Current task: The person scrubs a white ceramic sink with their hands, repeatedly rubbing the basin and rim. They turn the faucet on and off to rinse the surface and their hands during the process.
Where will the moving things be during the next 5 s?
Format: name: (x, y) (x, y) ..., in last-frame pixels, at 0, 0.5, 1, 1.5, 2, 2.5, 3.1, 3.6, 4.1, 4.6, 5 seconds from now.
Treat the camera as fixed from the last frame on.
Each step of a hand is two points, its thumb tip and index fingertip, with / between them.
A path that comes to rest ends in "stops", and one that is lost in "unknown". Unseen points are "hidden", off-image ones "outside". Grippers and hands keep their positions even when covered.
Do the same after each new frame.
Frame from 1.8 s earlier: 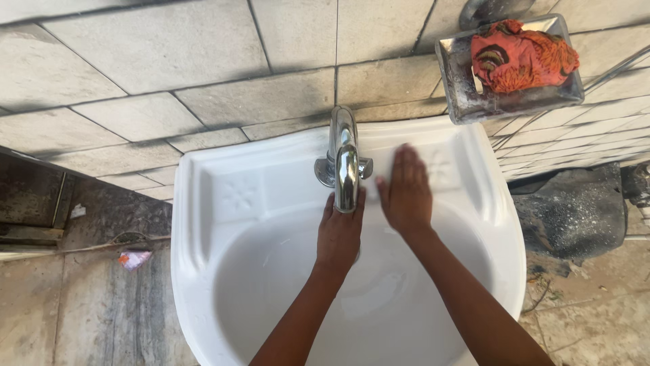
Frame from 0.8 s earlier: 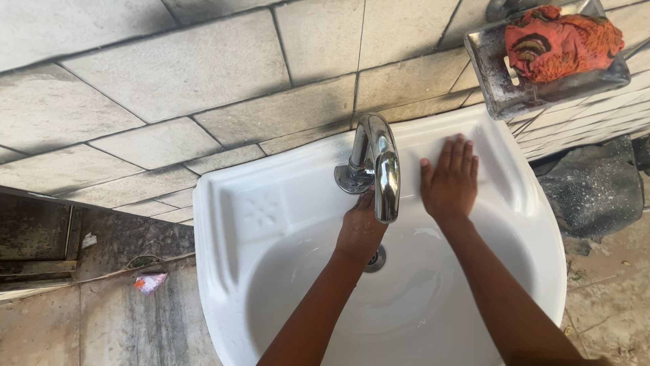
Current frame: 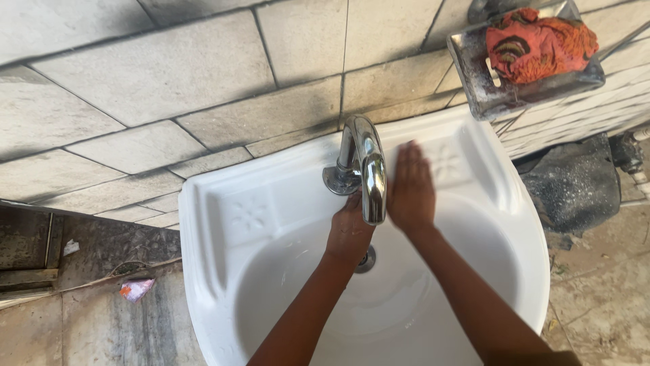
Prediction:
left hand: (365, 214)/(373, 200) (366, 213)/(372, 197) (366, 213)/(371, 195) (372, 212)/(375, 197) (363, 215)/(379, 189) (362, 218)/(373, 194) (361, 216)/(373, 193) (287, 229)/(301, 220) (222, 224)/(205, 198) (213, 230)/(189, 212) (214, 229)/(188, 214)
right hand: (387, 178)/(406, 146) (389, 199)/(401, 166) (425, 173)/(444, 146) (392, 165)/(418, 143) (390, 172)/(411, 145) (391, 196)/(396, 163) (423, 167)/(436, 142) (382, 190)/(403, 164) (272, 227)/(276, 202) (287, 212)/(278, 184) (309, 234)/(310, 230)

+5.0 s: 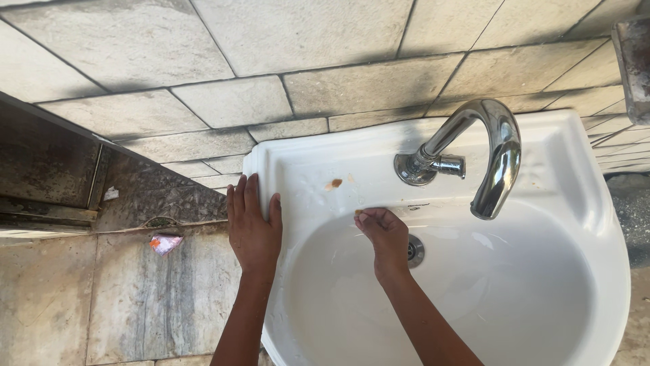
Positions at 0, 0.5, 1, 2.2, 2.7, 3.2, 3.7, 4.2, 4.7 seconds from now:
left hand: (276, 196)/(253, 176) (278, 197)/(256, 180) (270, 204)/(254, 185) (265, 209)/(254, 187) stops
right hand: (362, 217)/(363, 214) (371, 188)/(365, 170) (298, 200)/(314, 165) (286, 229)/(285, 195) (308, 230)/(302, 194) (330, 210)/(334, 173) (334, 203)/(336, 168) (330, 202)/(337, 165) (325, 200)/(335, 162)

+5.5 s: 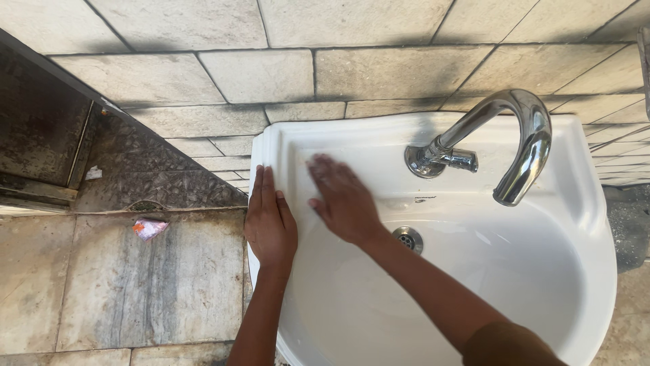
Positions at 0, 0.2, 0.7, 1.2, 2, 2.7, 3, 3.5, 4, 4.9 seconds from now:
small orange-brown soap piece: hidden hidden hidden hidden (305, 182) (303, 184) (309, 200) (311, 201) (300, 161) hidden
right hand: (310, 200)/(314, 163) (367, 178)/(383, 144) (327, 184)/(327, 151) (282, 186)/(295, 154) (331, 197)/(318, 163) (304, 193)/(303, 164) (339, 179)/(329, 151) (322, 207)/(321, 172) (298, 165)/(294, 149) (307, 160)/(284, 135)

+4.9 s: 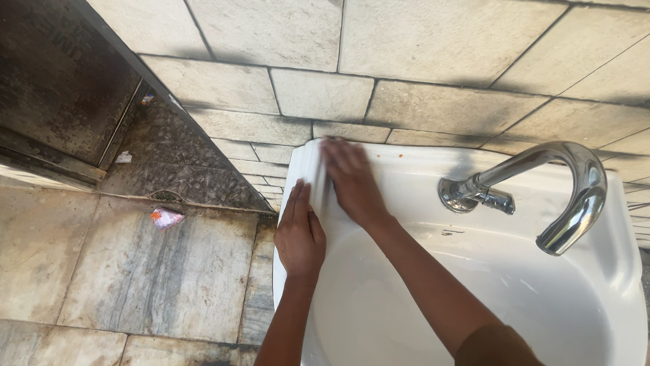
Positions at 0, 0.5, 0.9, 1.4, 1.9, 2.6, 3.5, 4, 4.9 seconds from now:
left hand: (305, 209)/(306, 184) (303, 208)/(304, 182) (304, 208)/(304, 184) (305, 207)/(306, 183) (410, 246)/(419, 225) (469, 235)/(476, 216) (471, 232)/(482, 212) (464, 237)/(475, 217) (485, 226)/(483, 213)
right hand: (341, 174)/(323, 148) (330, 177)/(330, 144) (374, 178)/(372, 150) (381, 178)/(385, 163) (573, 207)/(571, 201) (536, 222)/(569, 202) (512, 199)/(514, 175) (505, 176)/(543, 144) (485, 186)/(516, 150)

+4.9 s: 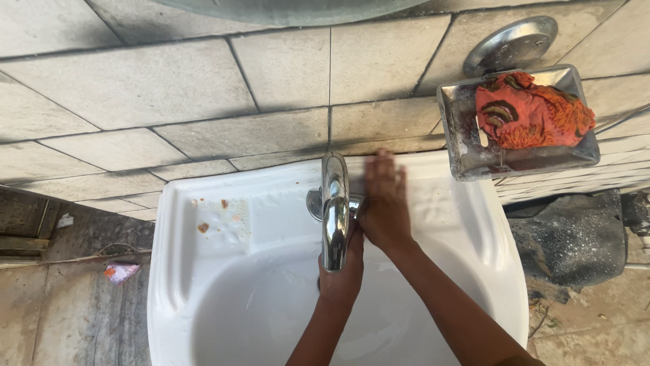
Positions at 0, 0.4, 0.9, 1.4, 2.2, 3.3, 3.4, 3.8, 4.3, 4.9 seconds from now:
small orange-brown soap piece: (203, 227) (203, 227) (203, 227) (203, 227) (203, 227) (203, 227) (215, 240) (210, 230) hidden hidden
left hand: (358, 235)/(356, 222) (354, 233)/(355, 222) (355, 239)/(358, 228) (355, 241)/(357, 229) (334, 252)/(337, 243) (239, 314)/(183, 279) (239, 314)/(183, 278) (241, 313)/(183, 280) (242, 312)/(187, 279) (245, 308)/(187, 286)
right hand: (364, 191)/(375, 153) (367, 203)/(397, 173) (362, 212)/(385, 179) (371, 219)/(370, 188) (340, 236)/(360, 205) (243, 229)/(214, 212) (244, 241)/(220, 219) (220, 228)/(213, 220) (182, 260)/(176, 257) (187, 231)/(190, 228)

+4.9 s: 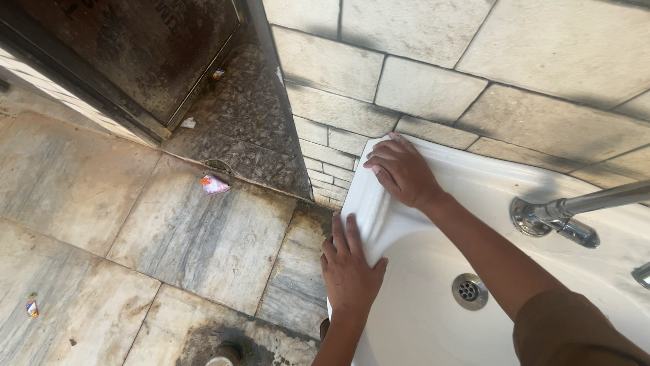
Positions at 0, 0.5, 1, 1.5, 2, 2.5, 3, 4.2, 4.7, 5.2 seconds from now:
small orange-brown soap piece: hidden (399, 163) (399, 163) (399, 163) (381, 191) (362, 221) hidden hidden hidden (402, 166)
right hand: (374, 168)/(370, 167) (352, 222)/(346, 208) (360, 200)/(355, 188) (369, 165)/(369, 161) (354, 228)/(350, 212) (363, 214)/(348, 208) (363, 202)/(352, 191) (372, 169)/(363, 165) (433, 178)/(439, 144) (427, 192)/(431, 160)

